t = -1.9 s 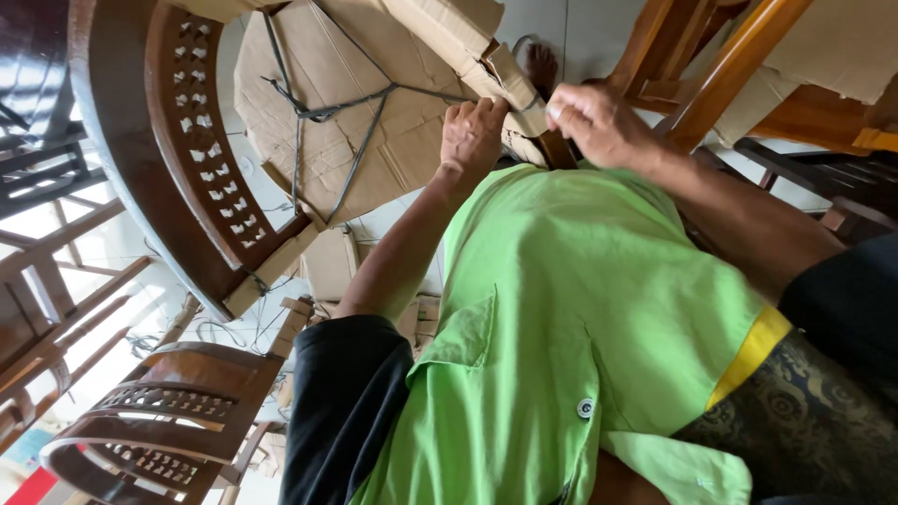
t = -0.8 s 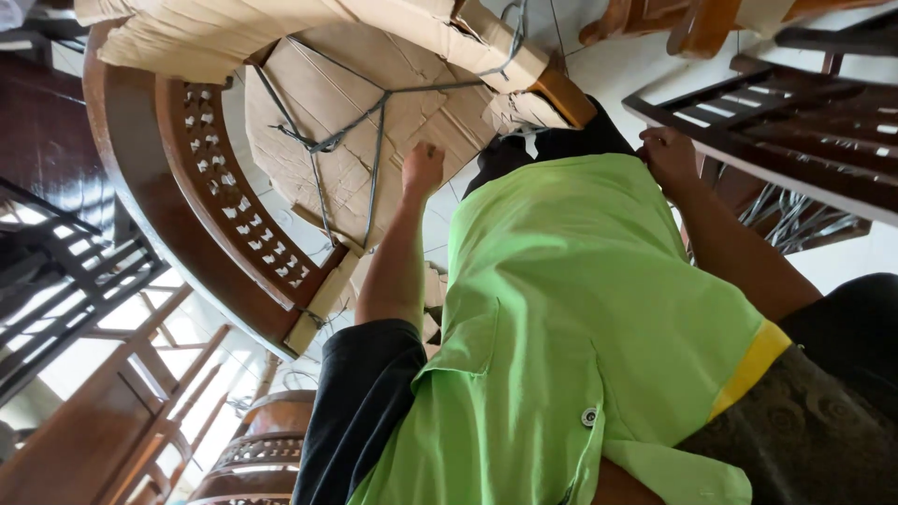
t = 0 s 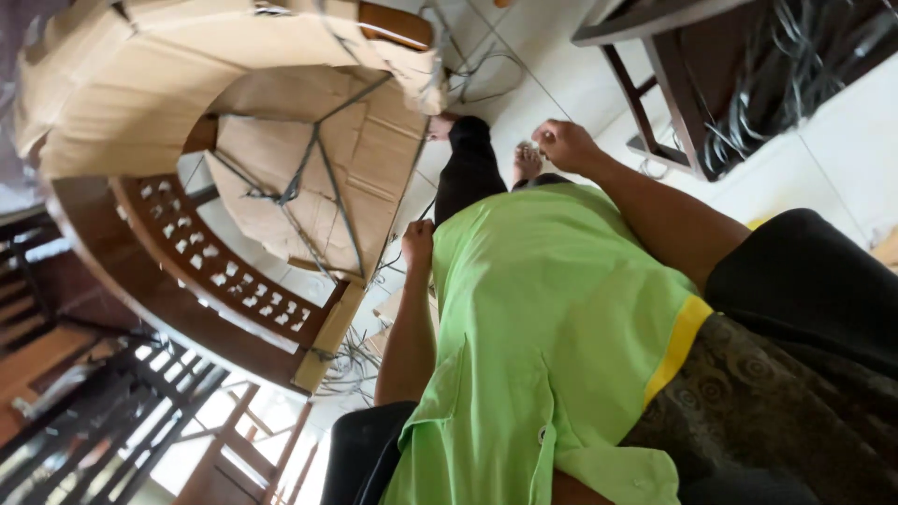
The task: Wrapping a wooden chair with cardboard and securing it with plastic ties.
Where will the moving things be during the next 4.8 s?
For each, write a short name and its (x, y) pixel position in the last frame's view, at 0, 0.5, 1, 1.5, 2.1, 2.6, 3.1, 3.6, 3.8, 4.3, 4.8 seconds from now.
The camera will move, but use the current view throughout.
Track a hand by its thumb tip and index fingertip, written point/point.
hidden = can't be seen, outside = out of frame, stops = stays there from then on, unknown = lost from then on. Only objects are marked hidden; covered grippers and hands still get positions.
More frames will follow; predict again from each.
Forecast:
bundle of black plastic ties: (786, 77) (786, 77) (786, 77) (796, 131) (756, 122) (775, 118) (750, 127) (569, 164) (434, 194) (232, 266) (221, 216)
left hand: (431, 218)/(428, 220) (422, 249)/(420, 252) (412, 259)/(414, 258) (462, 266)/(460, 273) (463, 275)/(459, 279) (476, 269)/(476, 279) (478, 273)/(476, 276) (474, 272)/(462, 268) (479, 259)/(434, 231) (330, 269)/(310, 263) (365, 315)/(363, 307)
right hand: (544, 135)/(539, 134) (631, 240)/(628, 235) (685, 207)/(700, 196) (740, 124)/(777, 113) (695, 133)/(725, 132) (735, 131)/(742, 126) (720, 133)/(720, 139) (539, 185)/(543, 201) (437, 236)/(442, 246) (262, 298)/(286, 295) (246, 230)/(259, 231)

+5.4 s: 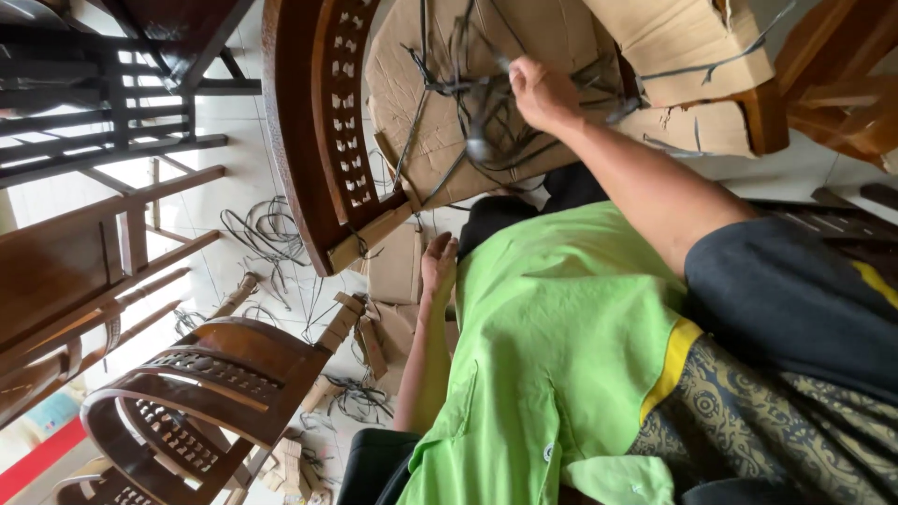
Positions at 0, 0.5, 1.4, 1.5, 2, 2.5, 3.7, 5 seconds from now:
bundle of black plastic ties: (494, 109) (517, 108) stops
brown cardboard sheet: hidden hidden hidden hidden outside outside outside (288, 184)
left hand: (454, 243)/(451, 236) (327, 195)/(305, 178) (318, 194)/(292, 191) (350, 187)/(313, 176) (772, 42)/outside (769, 32)/(746, 11) (774, 37)/(766, 17) (379, 243)/(349, 229)
right hand: (513, 74)/(513, 76) (588, 131)/(584, 130) (670, 217)/(668, 217) (706, 205)/(705, 203) (876, 136)/(876, 133) outside outside (489, 291)/(495, 213)

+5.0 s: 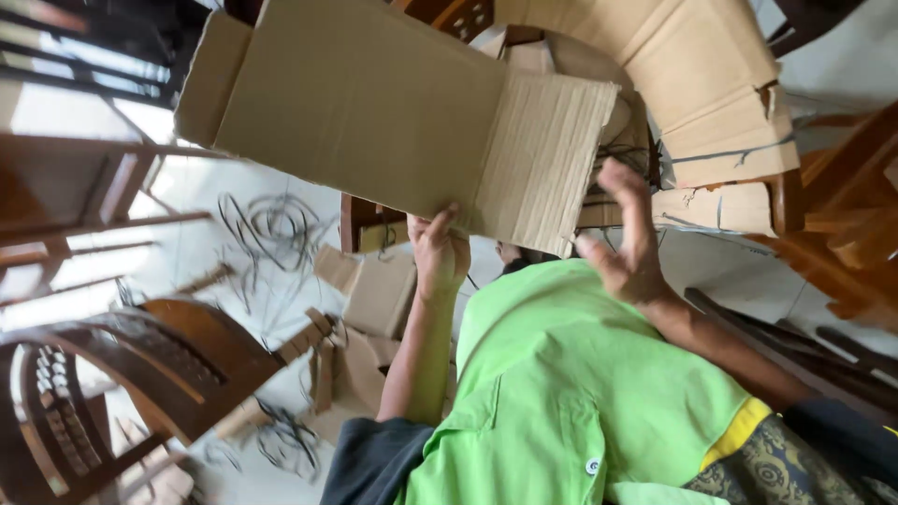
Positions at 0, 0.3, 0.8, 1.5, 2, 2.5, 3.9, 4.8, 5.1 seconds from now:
brown cardboard sheet: (400, 119) (390, 165) (397, 163) (381, 136) (380, 132) (405, 145) (381, 174) (371, 181) (373, 165)
left hand: (453, 205)/(431, 182) (450, 236)/(427, 220) (387, 246)/(367, 238) (347, 222)/(356, 224) (398, 213)/(411, 223) (353, 166)/(328, 148) (369, 184)/(354, 182) (364, 187)/(351, 185) (363, 184)/(346, 185)
right hand: (573, 248)/(596, 181) (543, 179)/(552, 151) (519, 154)/(522, 125) (433, 164)/(463, 162) (431, 146)/(439, 140) (460, 176)/(467, 162) (402, 216)/(404, 199) (400, 212)/(404, 204) (428, 219)/(431, 214)

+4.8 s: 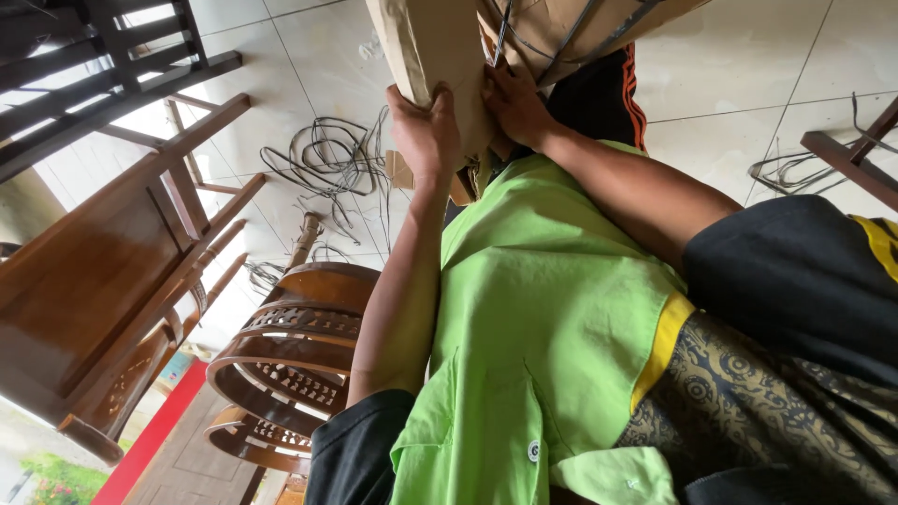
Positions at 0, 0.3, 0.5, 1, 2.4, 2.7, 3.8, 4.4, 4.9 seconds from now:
brown cardboard sheet: (438, 70) (443, 51) (435, 41) (429, 51) (454, 52) (454, 52) (425, 76) (413, 100) (413, 100)
black plastic tie: hidden hidden hidden (501, 65) (404, 113) (397, 129) (431, 155) (448, 163) (447, 167)
left hand: (442, 91)/(422, 98) (441, 88)/(417, 102) (441, 87)/(417, 101) (440, 87)/(417, 96) (439, 108)/(450, 117) (421, 115)/(432, 122) (424, 163)/(419, 151) (455, 155)/(456, 137) (458, 155)/(458, 139)
right hand: (485, 86)/(483, 70) (516, 70)/(514, 57) (524, 66)/(533, 50) (510, 71)/(506, 71) (497, 89)/(502, 77) (495, 110)/(498, 94) (430, 140)/(459, 102) (448, 171)/(439, 167) (429, 171)/(421, 159)

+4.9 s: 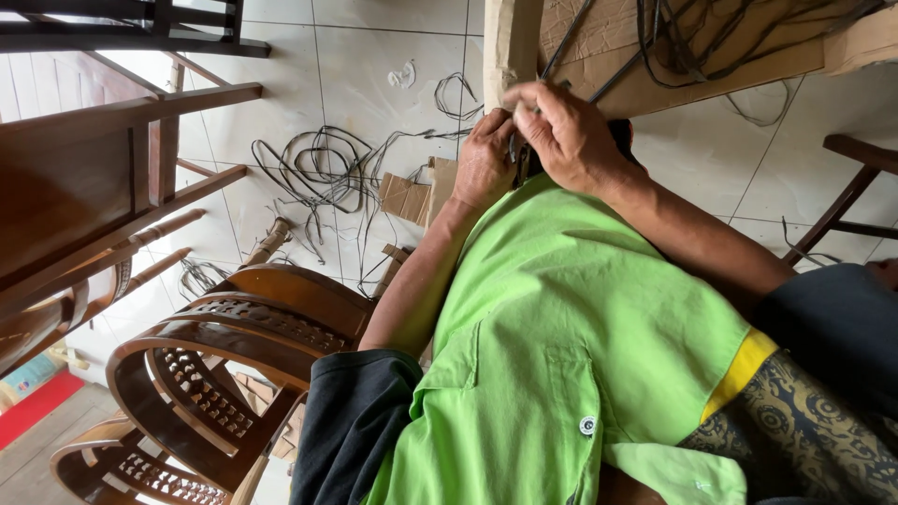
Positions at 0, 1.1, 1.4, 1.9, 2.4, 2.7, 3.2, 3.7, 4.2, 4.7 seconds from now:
brown cardboard sheet: (512, 56) (512, 56) (512, 56) (512, 56) (512, 56) (512, 56) (512, 56) (529, 36) outside outside
black plastic tie: (514, 137) (501, 114) (497, 134) (509, 135) (507, 124) (504, 133) (500, 142) (513, 134) stops
left hand: (521, 134)/(524, 120) (493, 98)/(494, 117) (484, 104)/(475, 90) (499, 159)/(508, 135) (501, 116)/(491, 129) (476, 132)/(475, 148) (463, 125)/(469, 141) outside outside outside
right hand: (520, 115)/(511, 107) (510, 120)/(508, 100) (510, 130)/(502, 130) (514, 131)/(514, 141) (515, 124)/(517, 125) (533, 119)/(541, 128) (535, 128)/(543, 138) (536, 123)/(536, 128) (608, 56)/(600, 57) (630, 26)/(645, 14)

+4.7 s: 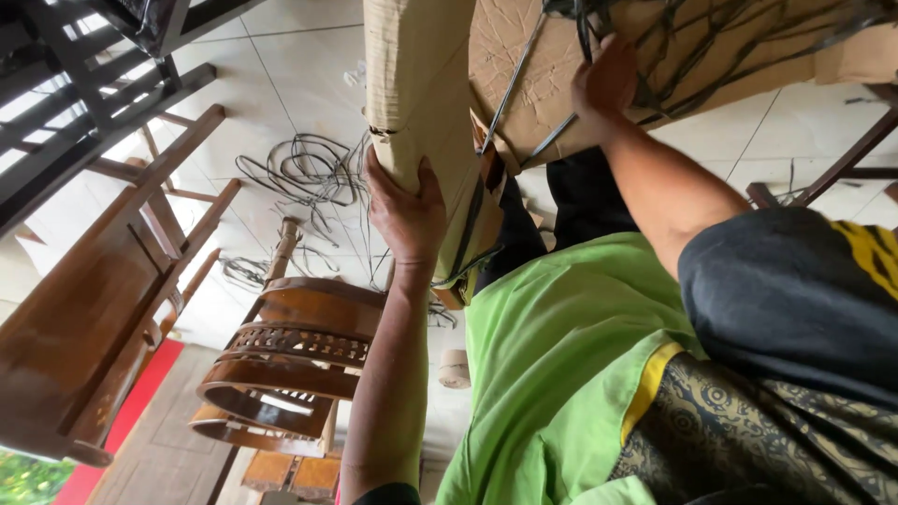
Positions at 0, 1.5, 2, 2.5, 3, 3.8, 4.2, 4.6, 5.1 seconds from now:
brown cardboard sheet: (424, 112) (480, 129) (440, 179) (429, 197) stops
black plastic tie: (589, 39) (423, 101) (453, 158) (472, 184) (447, 188) (429, 187) (437, 196) (439, 197) (434, 189)
left hand: (420, 162)/(371, 147) (396, 83)/(390, 88) (390, 138)/(408, 131) (466, 191)/(458, 175) (453, 183)/(451, 171) (406, 165)/(385, 132) (435, 209)/(436, 199) (438, 214)/(434, 202) (433, 203)/(425, 191)
right hand: (589, 59)/(605, 44) (526, 123)/(520, 109) (492, 192)/(482, 190) (469, 199)/(464, 198) (460, 201)/(455, 171) (440, 187)/(423, 186) (457, 192)/(444, 192) (448, 201)/(438, 204) (438, 194)/(438, 191)

